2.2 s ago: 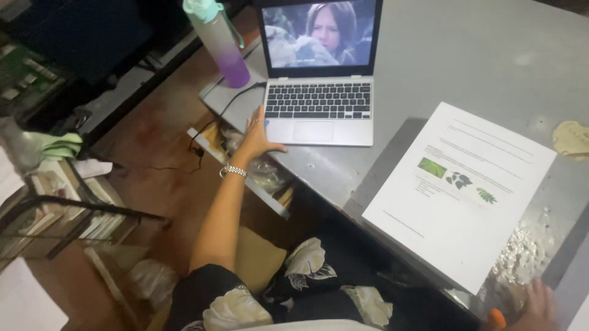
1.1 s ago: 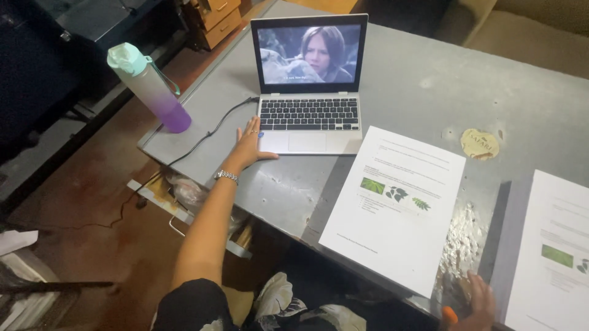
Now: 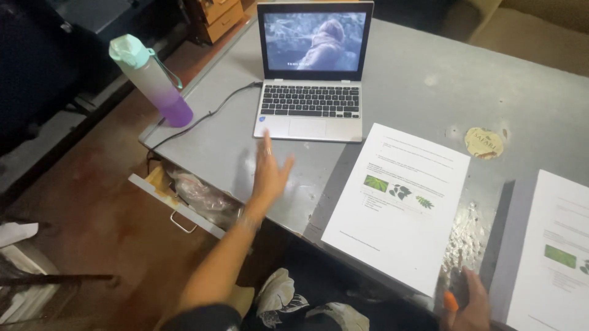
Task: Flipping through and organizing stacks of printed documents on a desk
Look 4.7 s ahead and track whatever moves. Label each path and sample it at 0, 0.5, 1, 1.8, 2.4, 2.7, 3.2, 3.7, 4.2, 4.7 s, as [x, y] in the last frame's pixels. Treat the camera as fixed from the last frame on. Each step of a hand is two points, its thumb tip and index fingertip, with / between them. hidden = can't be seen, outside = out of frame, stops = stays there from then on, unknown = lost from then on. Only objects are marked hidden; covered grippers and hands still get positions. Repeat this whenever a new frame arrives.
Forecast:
bunch of printed sheets: [398, 202] [398, 202] [398, 202] [398, 202] [398, 202] [398, 202] [398, 202] [402, 192] stops
left hand: [290, 155]/[262, 131] [325, 308]/[336, 319] unknown
right hand: [448, 292]/[467, 268] [491, 318]/[498, 289] outside/[521, 314] [461, 290]/[472, 272] [427, 277]/[434, 255] [429, 277]/[432, 254] [416, 272]/[420, 250] [412, 267]/[416, 247] [412, 264]/[420, 249] [412, 268]/[422, 250]

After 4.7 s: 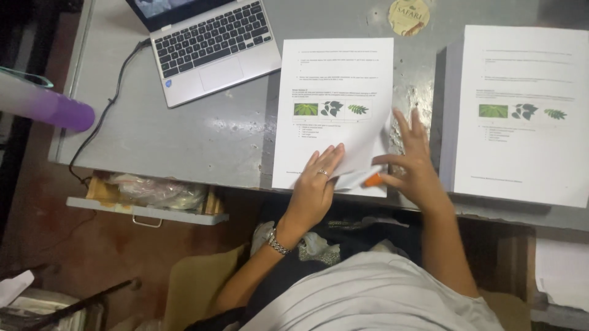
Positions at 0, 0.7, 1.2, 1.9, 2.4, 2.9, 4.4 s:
bunch of printed sheets: [334, 113] [337, 114] [336, 114] [337, 114] [340, 113] [339, 116] [323, 203]
left hand: [342, 176]/[344, 148] [347, 182]/[344, 146] [351, 184]/[343, 145] [336, 172]/[343, 147] [338, 170]/[346, 148] [337, 172]/[345, 148] [253, 183]/[175, 143]
right hand: [365, 184]/[370, 164] [364, 168]/[373, 152] [357, 160]/[364, 149] [370, 182]/[383, 153] [375, 182]/[379, 158] [374, 182]/[387, 156] [408, 208]/[383, 195]

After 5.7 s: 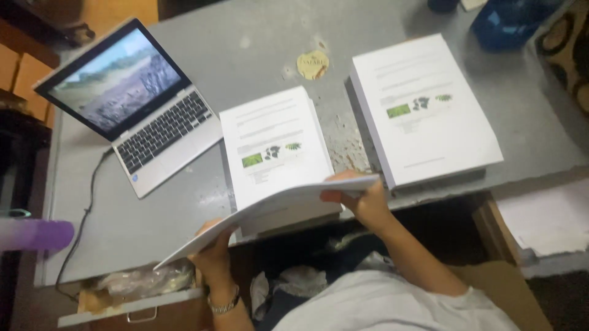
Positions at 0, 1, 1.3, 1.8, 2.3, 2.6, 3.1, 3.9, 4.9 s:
bunch of printed sheets: [274, 208] [473, 92] [424, 88] [417, 96] [418, 95] [418, 96] [412, 103] stops
left hand: [234, 222]/[222, 223] [348, 142]/[348, 118] [368, 156]/[360, 133] [374, 158]/[368, 133] [378, 160]/[370, 134] [380, 159]/[371, 134] [380, 159]/[370, 134] [318, 211]/[316, 194] [295, 217]/[282, 190]
right hand: [326, 196]/[329, 183] [526, 169]/[534, 171] [474, 125]/[475, 138] [465, 132]/[464, 134] [466, 133]/[465, 137] [465, 137]/[465, 137] [495, 151]/[523, 141] [351, 205]/[346, 188] [312, 202]/[304, 179]

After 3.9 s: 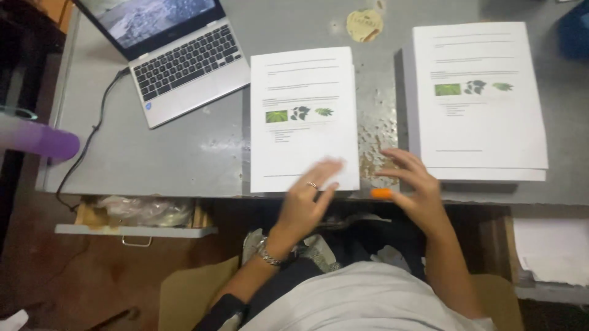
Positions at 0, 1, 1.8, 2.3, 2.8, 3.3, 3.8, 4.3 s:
left hand: [343, 188]/[345, 169] [314, 187]/[308, 157] [301, 179]/[308, 157] [295, 182]/[307, 155] [301, 179]/[307, 156] [317, 181]/[309, 156] [309, 182]/[308, 157] [305, 178]/[309, 155]
right hand: [379, 190]/[378, 171] [336, 177]/[335, 150] [348, 189]/[348, 165] [345, 191]/[349, 161] [341, 184]/[351, 155] [340, 179]/[341, 159] [333, 175]/[342, 150] [338, 169]/[334, 147]

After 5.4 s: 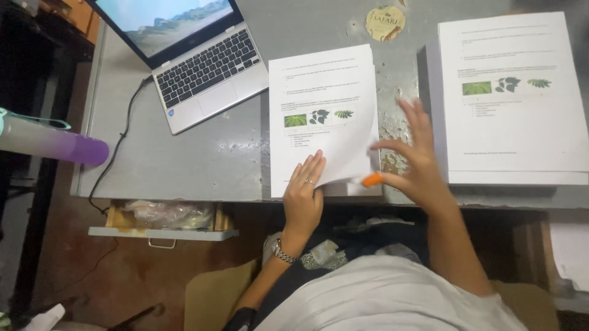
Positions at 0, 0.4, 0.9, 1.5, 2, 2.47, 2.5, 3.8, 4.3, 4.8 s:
bunch of printed sheets: [322, 120] [322, 121] [322, 120] [320, 117] [324, 214] [330, 150] [329, 146] [358, 193] [566, 115] [513, 92]
left hand: [323, 180]/[325, 160] [343, 192]/[326, 159] [328, 185]/[326, 159] [326, 186]/[325, 158] [253, 201]/[198, 163] [263, 178]/[247, 169] [265, 177]/[249, 169] [292, 180]/[287, 178] [414, 123]/[420, 99] [442, 162]/[446, 132]
right hand: [361, 182]/[369, 153] [348, 176]/[355, 154] [355, 173]/[362, 159] [321, 178]/[322, 164] [410, 204]/[386, 190] [387, 173]/[408, 157] [383, 171]/[403, 154] [461, 219]/[449, 207] [588, 217]/outside [547, 162]/[544, 163]

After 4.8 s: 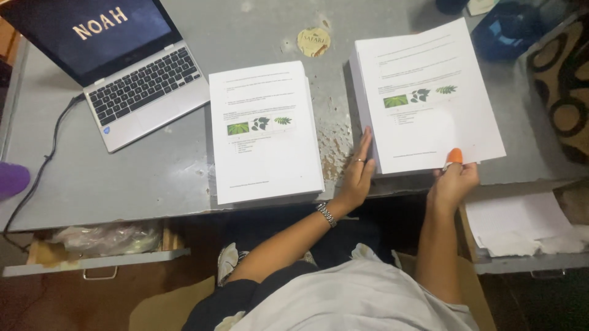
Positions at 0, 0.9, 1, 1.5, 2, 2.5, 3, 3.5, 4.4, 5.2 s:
left hand: [373, 160]/[373, 134] [384, 164]/[375, 134] [385, 166]/[375, 135] [377, 162]/[375, 134] [361, 190]/[365, 168] [279, 193]/[269, 165] [280, 186]/[265, 160] [265, 184]/[265, 160] stops
right hand: [458, 156]/[457, 157] [451, 151]/[456, 150] [451, 151]/[457, 150] [463, 159]/[457, 160] [426, 172]/[421, 173] [319, 193]/[311, 170] [312, 200]/[303, 168] [306, 196]/[304, 173] [312, 185]/[303, 168] [292, 184]/[299, 167]

